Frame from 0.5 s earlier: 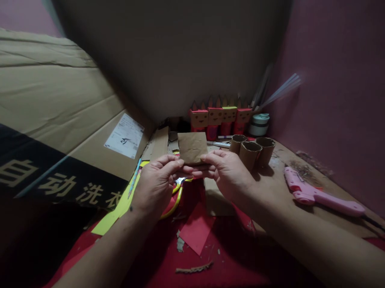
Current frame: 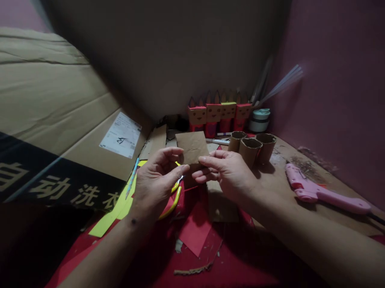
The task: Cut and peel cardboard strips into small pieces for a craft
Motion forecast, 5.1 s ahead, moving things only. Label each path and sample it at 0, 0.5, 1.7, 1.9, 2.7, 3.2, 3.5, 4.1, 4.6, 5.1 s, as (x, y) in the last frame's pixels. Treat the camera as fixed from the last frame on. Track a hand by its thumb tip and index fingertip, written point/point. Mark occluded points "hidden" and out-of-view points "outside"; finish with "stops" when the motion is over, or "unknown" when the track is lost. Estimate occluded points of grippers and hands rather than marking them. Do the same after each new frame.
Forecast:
rectangular brown cardboard piece: (194, 158) (192, 158) (191, 162) (191, 163) (191, 169) (190, 172) (191, 167) (210, 199) (211, 206) (210, 201)
left hand: (191, 166)/(181, 152) (190, 167)/(181, 154) (188, 166)/(178, 156) (187, 167)/(176, 157) (190, 167)/(179, 150) (190, 169)/(181, 149) (192, 169)/(180, 143) (204, 206)/(213, 202) (214, 210)/(206, 224) (212, 203)/(200, 216)
right hand: (198, 158)/(205, 161) (196, 158)/(204, 163) (195, 166)/(195, 165) (193, 167)/(195, 166) (196, 167)/(196, 154) (194, 170)/(194, 155) (197, 166)/(197, 154) (220, 202)/(216, 209) (219, 209)/(219, 209) (220, 201)/(219, 198)

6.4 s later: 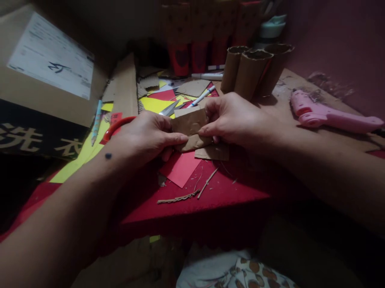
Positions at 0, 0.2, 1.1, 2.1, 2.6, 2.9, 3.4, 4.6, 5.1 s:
rectangular brown cardboard piece: (191, 130) (192, 131) (186, 145) (166, 87) (166, 94) (174, 107) (179, 114) (192, 128) (197, 135)
left hand: (188, 138)/(173, 148) (192, 143)/(177, 149) (187, 142)/(185, 138) (152, 95)/(160, 90) (154, 95)/(144, 79) (159, 102)/(159, 91) (157, 105)/(157, 100) (171, 109)/(175, 105) (195, 109)/(191, 117)
right hand: (204, 135)/(207, 129) (204, 139)/(204, 126) (198, 146)/(197, 149) (198, 85)/(181, 74) (184, 39)/(198, 69) (196, 71)/(176, 42) (189, 83)/(200, 83) (202, 121)/(201, 104) (206, 110)/(205, 108)

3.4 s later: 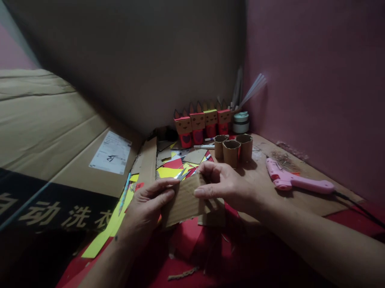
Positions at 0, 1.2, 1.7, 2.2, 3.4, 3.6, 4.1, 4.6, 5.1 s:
rectangular brown cardboard piece: (188, 199) (196, 208) (198, 217) (196, 215) (192, 174) (182, 169) (185, 163) (190, 160) (192, 161)
left hand: (175, 190)/(174, 184) (183, 194)/(185, 188) (197, 199)/(195, 200) (198, 196)/(194, 200) (188, 195)/(182, 190) (189, 185)/(184, 192) (187, 180)/(188, 182) (191, 177)/(190, 183) (196, 179)/(196, 181)
right hand: (192, 195)/(198, 183) (200, 211)/(200, 193) (202, 203)/(202, 197) (200, 199)/(201, 193) (204, 172)/(211, 169) (201, 177)/(206, 175) (200, 173)/(204, 181) stops

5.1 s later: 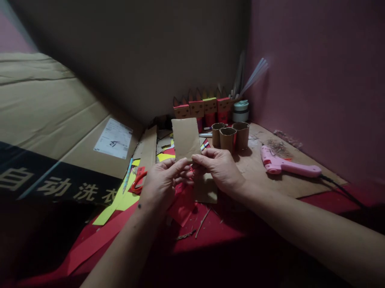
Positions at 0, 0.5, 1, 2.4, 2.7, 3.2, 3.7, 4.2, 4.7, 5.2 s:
rectangular brown cardboard piece: (186, 144) (182, 147) (186, 148) (186, 160) (184, 156) (181, 153) (187, 163) (183, 158) (179, 150) (177, 148)
left hand: (190, 161)/(190, 163) (191, 162)/(190, 166) (193, 163)/(190, 166) (185, 165)/(183, 157) (182, 167)/(182, 159) (181, 168)/(182, 158) (181, 164)/(183, 158) (180, 164)/(183, 157) (178, 170)/(183, 160) (178, 171)/(183, 161)
right hand: (191, 156)/(198, 164) (191, 154)/(196, 164) (190, 161)/(200, 163) (190, 162)/(190, 150) (189, 164)/(190, 152) (190, 166)/(190, 151) (192, 166)/(190, 152) (191, 168)/(190, 149) stops

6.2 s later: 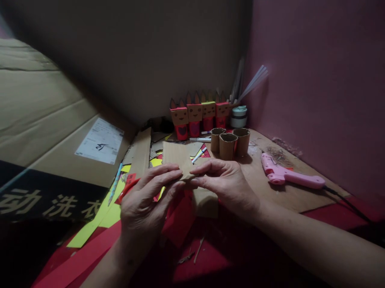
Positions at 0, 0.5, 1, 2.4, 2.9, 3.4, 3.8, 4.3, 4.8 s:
rectangular brown cardboard piece: (179, 162) (180, 162) (181, 162) (186, 180) (181, 194) (187, 193) (190, 192) (195, 205) (199, 198)
left hand: (178, 183)/(183, 176) (183, 183)/(188, 176) (186, 181)/(190, 178) (177, 171)/(179, 170) (183, 171)/(182, 167) (180, 171)/(188, 172) (187, 176)/(189, 178) (192, 176)/(187, 187) (188, 178)/(178, 191)
right hand: (187, 181)/(191, 174) (189, 180)/(190, 177) (190, 179)/(191, 179) (194, 167)/(196, 168) (185, 168)/(184, 164) (190, 179)/(187, 163) (189, 178)/(187, 161) (189, 174)/(195, 184) (193, 167)/(198, 171)

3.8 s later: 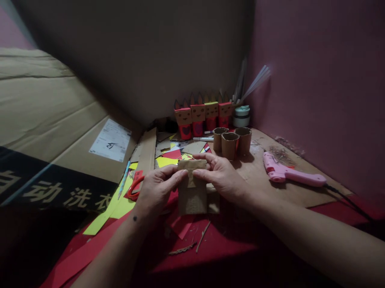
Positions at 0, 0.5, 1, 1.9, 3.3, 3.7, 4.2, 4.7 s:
rectangular brown cardboard piece: (192, 186) (197, 198) (201, 192) (200, 175) (200, 175) (196, 170) stops
left hand: (190, 172)/(191, 174) (194, 172)/(190, 182) (191, 174)/(181, 186) (186, 179)/(194, 174) (195, 184)/(199, 179) (194, 174)/(184, 170) (189, 181)/(185, 186) (194, 178)/(189, 172)
right hand: (191, 173)/(190, 158) (191, 169)/(197, 179) (195, 163)/(200, 168) (199, 168)/(196, 155) (200, 175)/(196, 158) (202, 183)/(185, 160) (190, 179)/(179, 179) (190, 171)/(185, 182)

